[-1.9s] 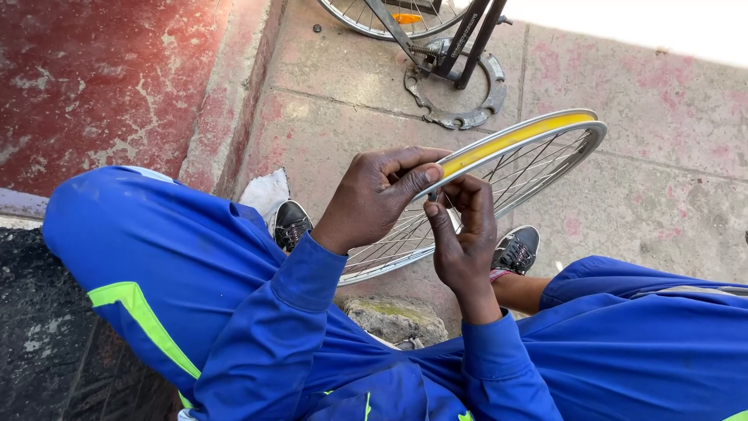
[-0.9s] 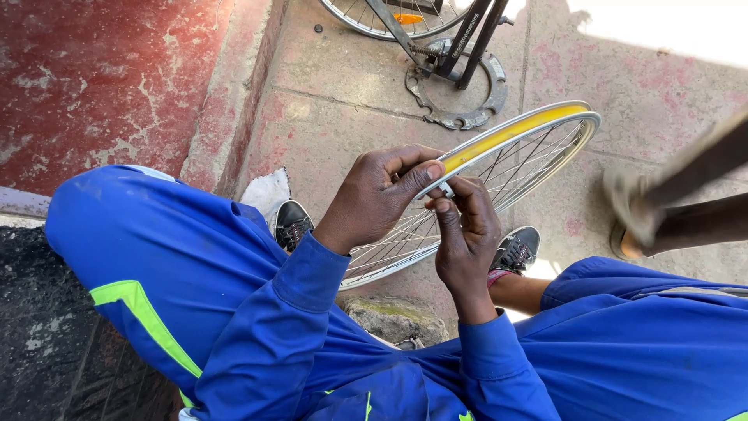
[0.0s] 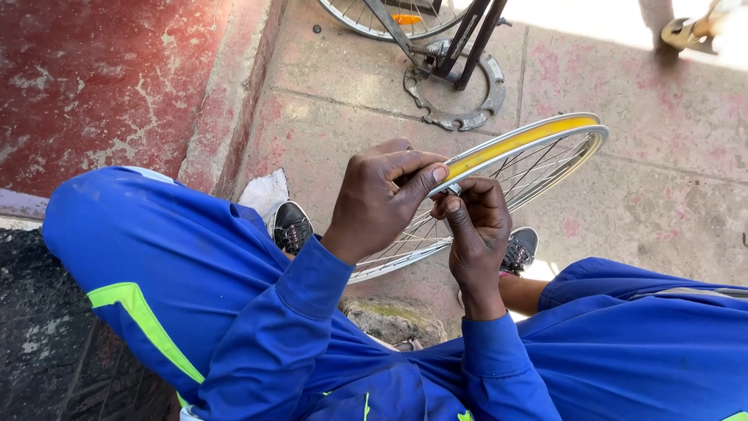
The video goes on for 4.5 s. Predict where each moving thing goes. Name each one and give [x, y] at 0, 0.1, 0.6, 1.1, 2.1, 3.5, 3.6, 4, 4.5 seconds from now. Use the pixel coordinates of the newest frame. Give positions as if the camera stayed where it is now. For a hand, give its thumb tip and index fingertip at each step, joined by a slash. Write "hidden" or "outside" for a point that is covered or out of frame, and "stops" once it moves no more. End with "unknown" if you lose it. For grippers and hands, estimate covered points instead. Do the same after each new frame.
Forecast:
silver bicycle wheel with yellow rim tape: [452, 208] [452, 203] [465, 176] [456, 172] stops
small round metal spoke wrench: [451, 191] [456, 184] [468, 152] [446, 142] [454, 143] [468, 144] [463, 141] stops
left hand: [441, 167]/[450, 162] [446, 163]/[455, 157] [462, 129]/[466, 126] [453, 119]/[454, 124] [461, 122]/[468, 115] [461, 117]/[469, 123] [457, 115]/[467, 119] stops
right hand: [451, 198]/[459, 188] [456, 192]/[461, 182] [484, 152]/[474, 143] [458, 134]/[464, 130] [440, 152]/[476, 130] [485, 143]/[461, 145] [464, 147]/[461, 134] [475, 141]/[458, 126] [465, 146]/[458, 134]

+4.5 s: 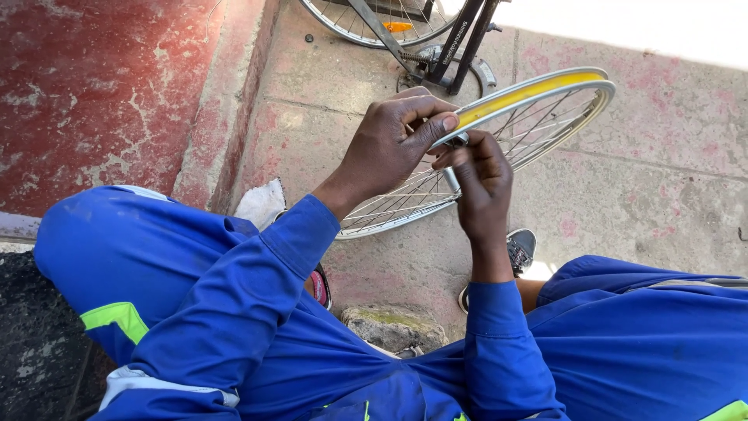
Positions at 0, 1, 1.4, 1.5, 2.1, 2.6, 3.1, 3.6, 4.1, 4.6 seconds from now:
silver bicycle wheel with yellow rim tape: [451, 175] [452, 175] [453, 175] [456, 176] [453, 175] [453, 181] [455, 180] [444, 208] [436, 218] [433, 218]
small round metal spoke wrench: [458, 140] [450, 144] [458, 145] [462, 151] [451, 144] [459, 151] [453, 150] [453, 144] [444, 150] [444, 143]
left hand: [448, 117]/[458, 117] [453, 115]/[461, 118] [456, 115]/[468, 121] [463, 123]/[470, 123] [455, 123]/[458, 122] [463, 131]/[461, 130] [463, 129]/[462, 130] [458, 112]/[456, 121] [446, 114]/[441, 121] [441, 114]/[438, 118]
right hand: [456, 149]/[449, 138] [449, 152]/[458, 128] [480, 136]/[464, 126] [481, 135]/[480, 130] [440, 153]/[455, 127] [468, 137]/[478, 143] [463, 143]/[469, 139] [444, 153]/[458, 139] [464, 137]/[463, 134] [457, 140]/[435, 147]

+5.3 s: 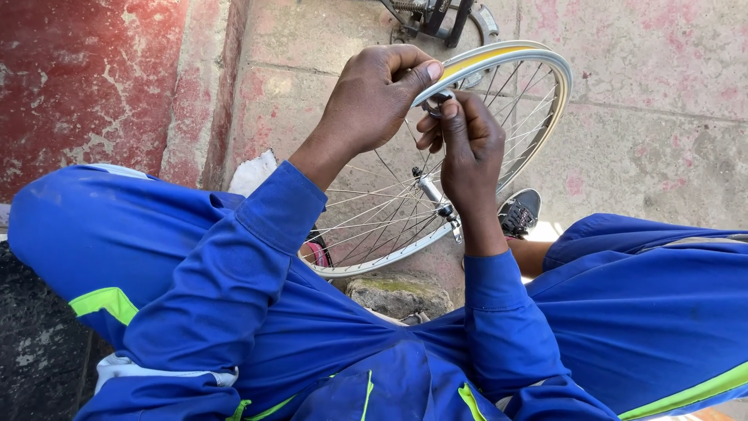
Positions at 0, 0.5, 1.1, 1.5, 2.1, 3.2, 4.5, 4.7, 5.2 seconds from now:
left hand: [433, 66]/[431, 77] [438, 71]/[439, 78] [437, 68]/[438, 77] [439, 72]/[438, 78] [442, 72]/[441, 82] [437, 70]/[437, 78] [444, 75]/[440, 82] [443, 77]/[443, 81] [445, 82]/[437, 90]
right hand: [447, 102]/[431, 99] [428, 118]/[449, 95] [453, 100]/[458, 89] [428, 115]/[448, 99] [468, 97]/[447, 107] [428, 114]/[454, 94] [425, 120]/[460, 93] [459, 105]/[440, 105] [437, 116]/[450, 107]

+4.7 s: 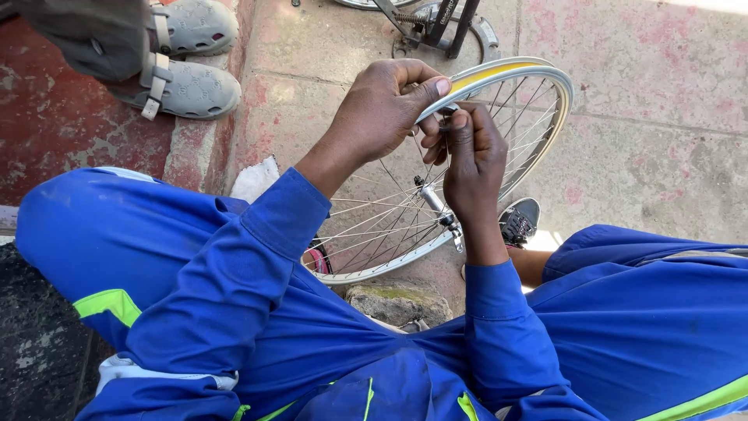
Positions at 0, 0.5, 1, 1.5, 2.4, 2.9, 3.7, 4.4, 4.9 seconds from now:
right hand: [459, 113]/[440, 113] [437, 124]/[450, 116] [453, 114]/[446, 123] [456, 113]/[454, 105] [458, 116]/[448, 109] [451, 118]/[439, 109] [448, 113]/[434, 120] [455, 114]/[434, 117] [437, 118]/[432, 121]

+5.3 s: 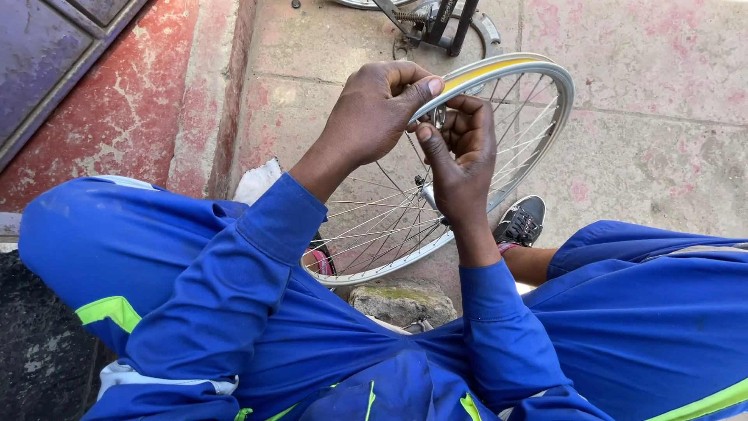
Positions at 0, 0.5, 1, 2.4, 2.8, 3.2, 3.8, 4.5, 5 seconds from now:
right hand: [419, 127]/[445, 101] [455, 110]/[463, 102] [445, 114]/[428, 112] [412, 130]/[457, 103] [442, 113]/[453, 102] [438, 117]/[429, 115] [442, 113]/[434, 103] [415, 134]/[454, 103] [455, 112]/[444, 115]

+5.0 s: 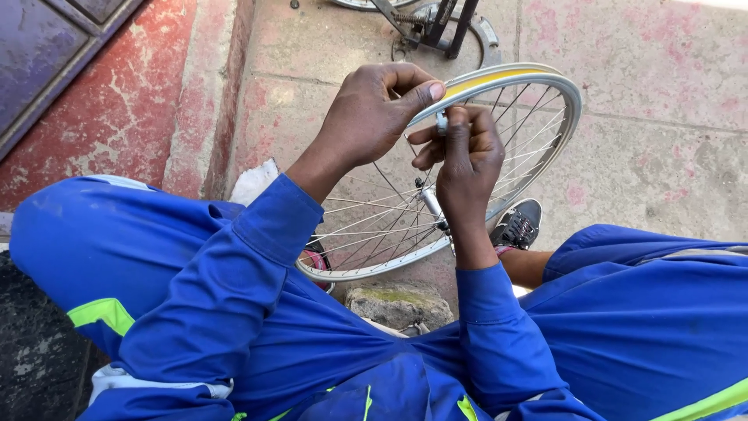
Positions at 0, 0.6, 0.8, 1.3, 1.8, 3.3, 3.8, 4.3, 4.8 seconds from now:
right hand: [458, 112]/[446, 115] [451, 114]/[432, 116] [455, 112]/[458, 112] [438, 117]/[436, 102] [461, 115]/[431, 117] [451, 113]/[455, 118] [451, 115]/[451, 107] [449, 115]/[456, 112] [447, 115]/[427, 121]

